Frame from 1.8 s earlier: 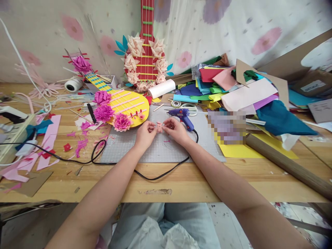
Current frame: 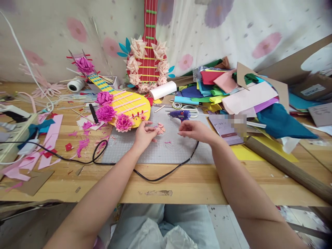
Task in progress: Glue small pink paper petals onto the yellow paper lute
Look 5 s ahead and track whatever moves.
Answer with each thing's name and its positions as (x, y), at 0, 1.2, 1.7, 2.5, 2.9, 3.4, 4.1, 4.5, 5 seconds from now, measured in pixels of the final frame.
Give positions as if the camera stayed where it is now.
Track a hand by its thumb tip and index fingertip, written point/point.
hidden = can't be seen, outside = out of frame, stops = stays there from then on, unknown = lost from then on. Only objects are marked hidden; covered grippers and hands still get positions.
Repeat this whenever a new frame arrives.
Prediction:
blue hot glue gun: (182, 115) (179, 124) (179, 125) (179, 125) (180, 124) (183, 123) (184, 116) stops
small pink paper petal: (158, 129) (157, 130) (158, 130) (158, 130) (158, 130) (158, 130) (159, 127) (156, 125) (152, 123)
left hand: (161, 129)/(152, 124) (159, 130)/(153, 129) (160, 129)/(153, 129) (160, 131)/(154, 129) (160, 131)/(154, 129) (160, 129)/(153, 129) (160, 126)/(155, 127) (155, 127)/(153, 125) (150, 124)/(149, 122)
right hand: (179, 133)/(181, 132) (175, 131)/(179, 132) (175, 132)/(177, 131) (174, 131)/(176, 130) (175, 131)/(177, 130) (178, 130)/(182, 131) (179, 121)/(187, 119) (171, 130)/(178, 128) (151, 124)/(159, 120)

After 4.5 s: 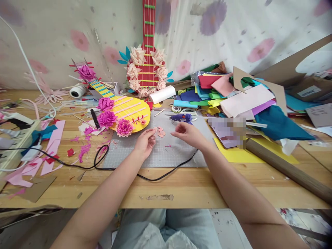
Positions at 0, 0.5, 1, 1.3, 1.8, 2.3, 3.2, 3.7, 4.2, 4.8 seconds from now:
small pink paper petal: (157, 129) (152, 127) (154, 128) (155, 123) (154, 123) (150, 122) (146, 120) stops
left hand: (155, 131)/(153, 129) (150, 128)/(150, 126) (153, 128)/(149, 126) (144, 120)/(147, 118) (144, 119)/(150, 114) (139, 123)/(148, 120) (144, 123)/(146, 121) stops
right hand: (171, 133)/(178, 132) (151, 128)/(159, 124) (155, 123)/(161, 120) (155, 124)/(157, 118) (156, 126)/(156, 119) (153, 123)/(153, 115) (149, 125)/(147, 117) (146, 123)/(147, 115) (149, 123)/(147, 118) (147, 124)/(145, 117)

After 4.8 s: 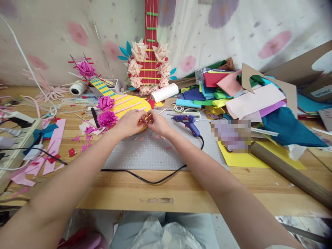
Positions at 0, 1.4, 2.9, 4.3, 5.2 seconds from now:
blue hot glue gun: (188, 121) (188, 121) (181, 129) (178, 130) (187, 120)
left hand: (143, 123)/(147, 119) (157, 138)/(156, 135) (158, 133)/(155, 133) (158, 133)/(156, 133) (163, 134)/(158, 131)
right hand: (148, 125)/(146, 118) (195, 135)/(202, 137) (176, 135)/(178, 137) (172, 136)/(173, 136) (183, 125)/(190, 124)

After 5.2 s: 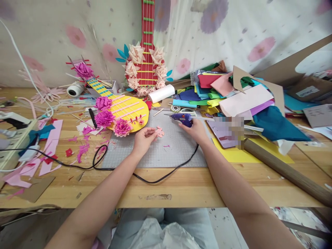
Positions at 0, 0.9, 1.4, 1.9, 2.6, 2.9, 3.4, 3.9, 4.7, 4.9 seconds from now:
small pink paper petal: (157, 131) (154, 128) (153, 128) (147, 125) (144, 126) (145, 126) (145, 125) stops
left hand: (160, 133)/(156, 130) (154, 127)/(149, 122) (150, 131)/(145, 123) (125, 117)/(123, 110) (140, 127)/(137, 106) (140, 127)/(139, 106) (140, 124)/(140, 105) (140, 122)/(140, 104) (135, 118)/(135, 98) (137, 113)/(140, 103)
right hand: (180, 124)/(186, 123) (154, 127)/(157, 129) (152, 125)/(156, 128) (147, 127)/(149, 120) (143, 128)/(149, 123) (142, 126)/(148, 122) (144, 123)/(148, 121) (147, 124)/(150, 120) (154, 123)/(156, 119) (165, 125)/(166, 124)

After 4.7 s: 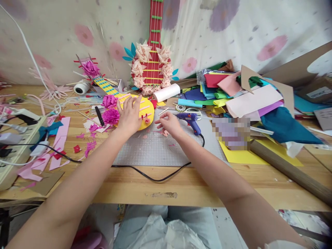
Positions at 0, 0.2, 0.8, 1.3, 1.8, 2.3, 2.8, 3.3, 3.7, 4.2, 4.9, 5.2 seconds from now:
small pink paper petal: hidden hidden hidden hidden hidden hidden hidden hidden hidden (148, 137) (162, 132) (161, 132)
left hand: (141, 116)/(141, 97) (144, 112)/(146, 101) (160, 132)/(164, 129) (156, 134)/(160, 126) (155, 134)/(159, 124) (159, 133)/(160, 124) (140, 112)/(140, 108) (85, 111)/(85, 109) (90, 117)/(89, 125) (94, 117)/(90, 121) (160, 135)/(160, 126) (160, 133)/(156, 126)
right hand: (159, 122)/(162, 118) (170, 124)/(171, 123) (193, 132)/(198, 138) (195, 128)/(202, 126) (185, 125)/(191, 121) (184, 137)/(185, 137) (167, 138)/(163, 132) (157, 135)/(156, 134) (144, 137)/(145, 135) (145, 138)/(148, 138) (162, 132)/(163, 132) (164, 133)/(163, 126)

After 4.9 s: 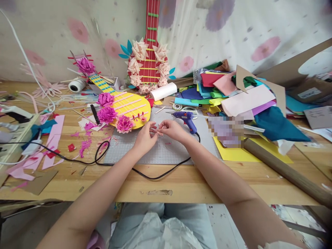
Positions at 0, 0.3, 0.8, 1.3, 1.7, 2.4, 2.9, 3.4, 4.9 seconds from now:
blue hot glue gun: (186, 117) (186, 117) (186, 117) (186, 117) (186, 117) (177, 126) (176, 127) (176, 128) (180, 125)
left hand: (157, 133)/(156, 124) (156, 132)/(152, 125) (158, 131)/(151, 126) (156, 131)/(149, 127) (158, 128)/(150, 124) (156, 128)/(150, 129) stops
right hand: (159, 130)/(160, 130) (160, 131)/(159, 124) (158, 132)/(160, 126) (177, 133)/(179, 131) (183, 125)/(187, 124) (171, 132)/(172, 132) (170, 133)/(170, 131) (170, 134)/(169, 130) (174, 132)/(174, 131)

